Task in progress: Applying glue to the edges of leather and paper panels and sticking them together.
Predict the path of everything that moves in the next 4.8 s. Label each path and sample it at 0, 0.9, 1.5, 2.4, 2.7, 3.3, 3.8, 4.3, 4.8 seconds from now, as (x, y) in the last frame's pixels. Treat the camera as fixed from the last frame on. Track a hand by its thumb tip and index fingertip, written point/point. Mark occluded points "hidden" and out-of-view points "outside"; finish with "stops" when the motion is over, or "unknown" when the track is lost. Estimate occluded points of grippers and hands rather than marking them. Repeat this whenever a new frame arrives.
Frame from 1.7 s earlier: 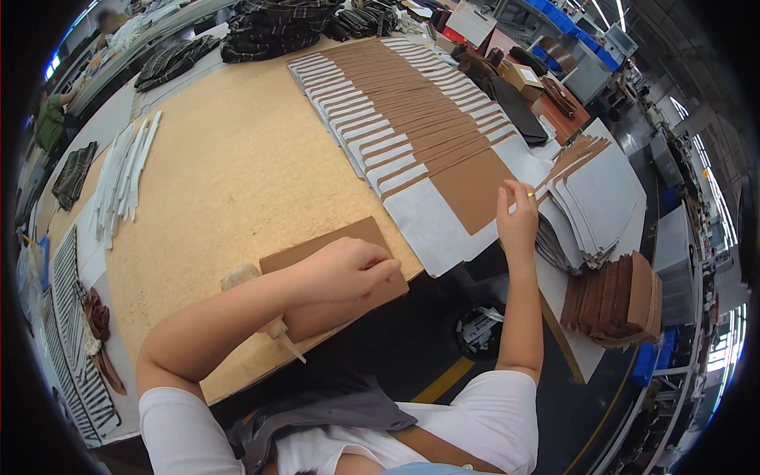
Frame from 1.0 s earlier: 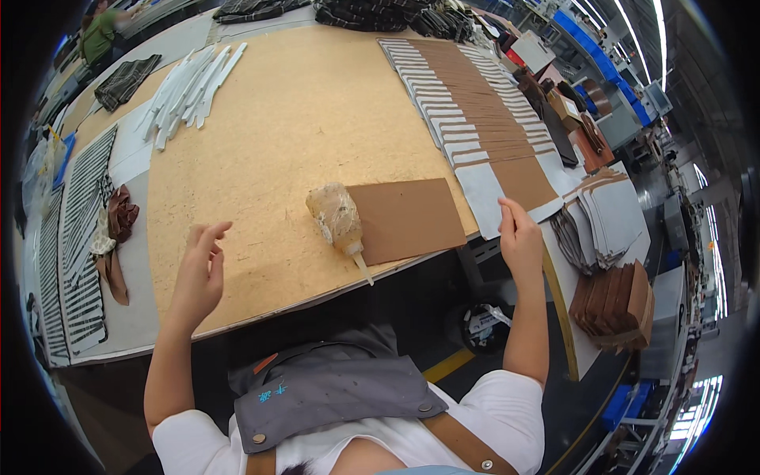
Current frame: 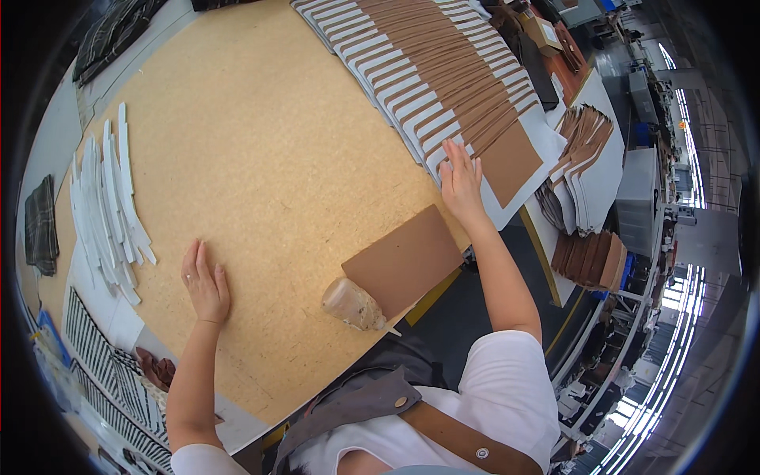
right hand: (444, 166)/(450, 143) (410, 133)/(416, 115) (390, 120)/(398, 100) (373, 104)/(382, 83) (359, 93)/(372, 71) (341, 80)/(357, 57) (330, 69)/(350, 49) (318, 55)/(340, 38) (304, 39)/(328, 25)

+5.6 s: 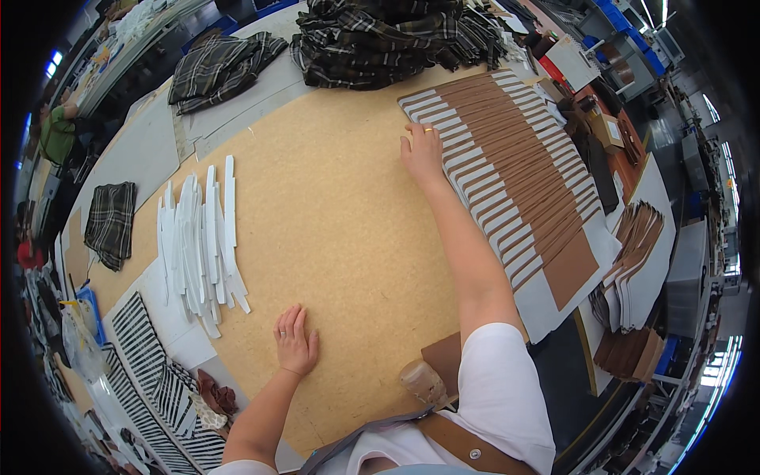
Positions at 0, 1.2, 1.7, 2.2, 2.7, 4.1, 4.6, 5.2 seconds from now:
plastic glue bottle: (423, 382) (411, 378) (407, 375) (371, 379) (356, 396) stops
left hand: (314, 335)/(302, 310) (309, 323)/(298, 299) (308, 318)/(295, 296) (295, 312)/(284, 293) (201, 360)/(196, 342) (529, 308)/(538, 289) (519, 305)/(534, 289) (521, 299)/(529, 288)
right hand: (405, 140)/(409, 129) (406, 386)/(412, 359) (403, 389)/(411, 354) (361, 394)/(370, 348) (388, 397)/(386, 374) (566, 295)/(577, 280) (566, 285)/(574, 270) (564, 282)/(574, 267)

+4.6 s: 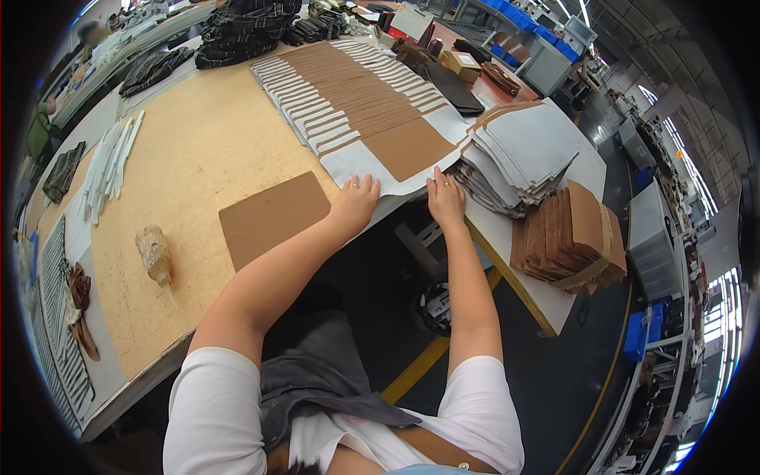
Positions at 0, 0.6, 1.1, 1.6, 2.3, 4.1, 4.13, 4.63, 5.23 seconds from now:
large stack of white-backed leather panels: (518, 157) (518, 157) (518, 157) (518, 157) (516, 156) (524, 148) (525, 148) (541, 148) (539, 147)
left hand: (361, 202)/(374, 180) (362, 194)/(367, 179) (361, 197)/(369, 179) (362, 203)/(370, 182) (356, 277)/(358, 243) (302, 333)/(309, 312) (303, 334)/(309, 312) (321, 337)/(326, 318) (322, 339)/(328, 321)
right hand: (428, 181)/(437, 167) (425, 180)/(436, 165) (426, 178)/(437, 164) (430, 174)/(440, 161) (511, 144)/(512, 143) (499, 183)/(491, 157) (503, 185)/(496, 159) (520, 168)/(527, 163) (535, 149)/(537, 148)

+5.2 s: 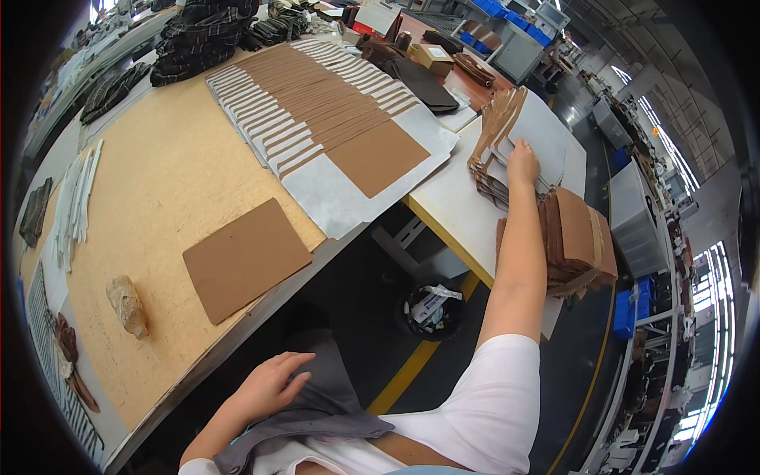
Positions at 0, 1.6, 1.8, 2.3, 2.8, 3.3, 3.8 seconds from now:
plastic glue bottle: (127, 306) (127, 306) (127, 306) (155, 274) (163, 228) (148, 263) (136, 301)
thin bunch of white-backed leather panels: (537, 137) hidden (97, 372) (118, 342) (111, 334) (109, 283) (140, 304)
left hand: (308, 380)/(310, 359) (93, 400)/(97, 380) (90, 375)/(95, 359) (121, 372)/(116, 351) (130, 373)/(121, 345) (111, 316)/(104, 286) (135, 366)/(130, 357)

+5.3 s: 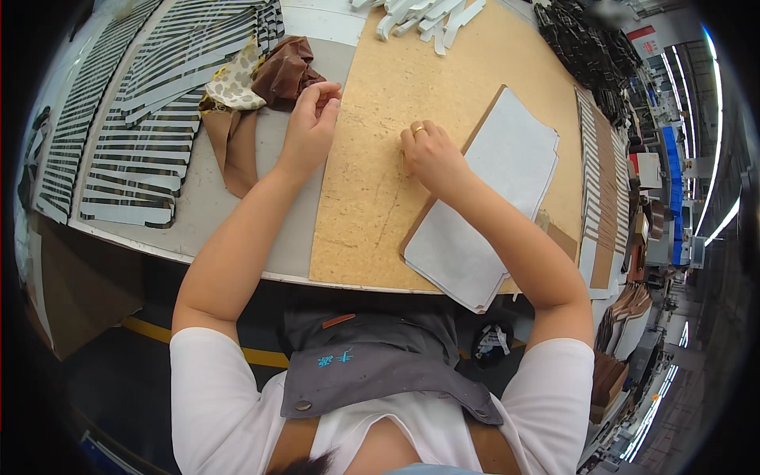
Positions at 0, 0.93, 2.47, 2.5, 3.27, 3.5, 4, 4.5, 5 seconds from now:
long strip of clear tape: hidden (411, 124) (407, 100) (402, 100) (475, 86) (541, 107) (603, 157) (436, 78) (418, 68)
left hand: (334, 101)/(338, 89) (366, 150)/(373, 124) (380, 130)/(380, 120) (382, 121)/(381, 108) (382, 101)/(383, 83) (388, 100)/(389, 81) unknown
right hand: (416, 149)/(414, 142) (419, 125)/(422, 122) (420, 110)/(421, 106) (417, 111)/(418, 106) (523, 73)/(527, 76) (613, 118)/(614, 125) (704, 246)/(704, 249) (441, 60)/(442, 59) (423, 69)/(423, 70)

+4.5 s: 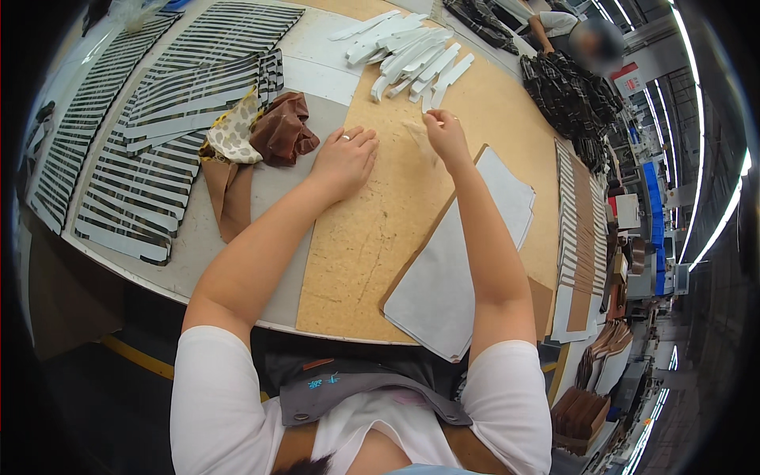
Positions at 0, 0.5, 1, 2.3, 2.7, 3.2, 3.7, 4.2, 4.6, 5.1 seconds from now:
long strip of clear tape: (420, 137) (404, 127) (372, 197) (344, 249) (324, 263) (354, 242) (290, 277) (279, 292) (274, 280) (277, 246)
narrow white paper strip: hidden hidden hidden hidden hidden hidden (358, 180) (416, 117) (412, 90) (419, 94)
left hand: (371, 156)/(373, 141) (367, 151)/(372, 132) (358, 142)/(367, 121) (302, 370)/(316, 363) (258, 355)/(267, 339) (331, 270)/(336, 248) (243, 401)/(256, 406) (233, 443)/(247, 444) (229, 436)/(242, 439) (229, 414)/(237, 418)
right hand: (427, 120)/(427, 118) (409, 128)/(409, 129) (322, 306)/(320, 305) (386, 143)/(396, 142) (368, 181)/(363, 172) (316, 355)/(311, 349) (321, 269)/(319, 265) (350, 146)/(369, 155) (387, 112)/(391, 126) (358, 99)/(369, 103)

